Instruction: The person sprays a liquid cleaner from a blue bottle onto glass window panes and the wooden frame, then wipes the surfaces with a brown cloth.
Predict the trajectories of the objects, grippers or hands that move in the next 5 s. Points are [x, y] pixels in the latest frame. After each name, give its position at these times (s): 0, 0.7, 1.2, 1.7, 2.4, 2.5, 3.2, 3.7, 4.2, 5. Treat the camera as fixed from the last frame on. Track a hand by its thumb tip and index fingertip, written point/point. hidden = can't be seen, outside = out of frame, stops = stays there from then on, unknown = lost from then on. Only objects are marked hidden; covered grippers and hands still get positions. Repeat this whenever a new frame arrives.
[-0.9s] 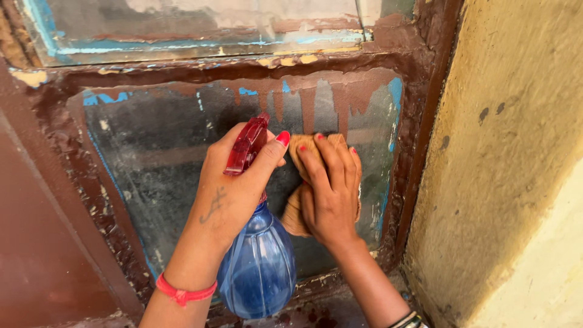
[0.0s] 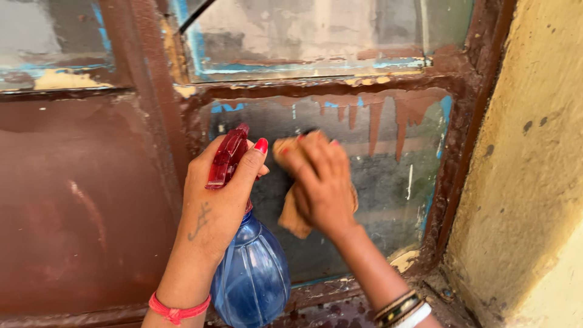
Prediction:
blue spray bottle with red trigger: [248, 253] [188, 234] [193, 143] [207, 115] [173, 115] [168, 111] [134, 107] [110, 120] [67, 130] [38, 160]
brown cloth: [310, 187] [273, 160] [275, 28] [292, 20] [257, 19] [256, 16] outside outside outside outside
left hand: [261, 149]/[259, 155] [196, 105]/[210, 109] outside/[219, 9] outside outside outside outside outside outside outside/[45, 27]
right hand: [297, 178]/[288, 147] [257, 149]/[237, 123] [257, 13]/outside outside outside outside outside outside outside outside

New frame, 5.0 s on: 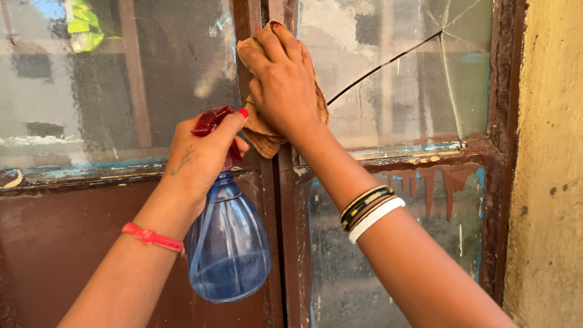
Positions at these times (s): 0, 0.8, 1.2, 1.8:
blue spray bottle with red trigger: [227, 222] [237, 231] [239, 241] [133, 228]
brown cloth: [278, 93] [283, 120] [282, 149] [206, 132]
left hand: [240, 115]/[244, 134] [250, 115]/[248, 138] [249, 133]/[249, 147] [147, 114]/[155, 130]
right hand: [258, 78]/[245, 48] [255, 102]/[246, 75] [251, 140]/[246, 118] [169, 118]/[165, 74]

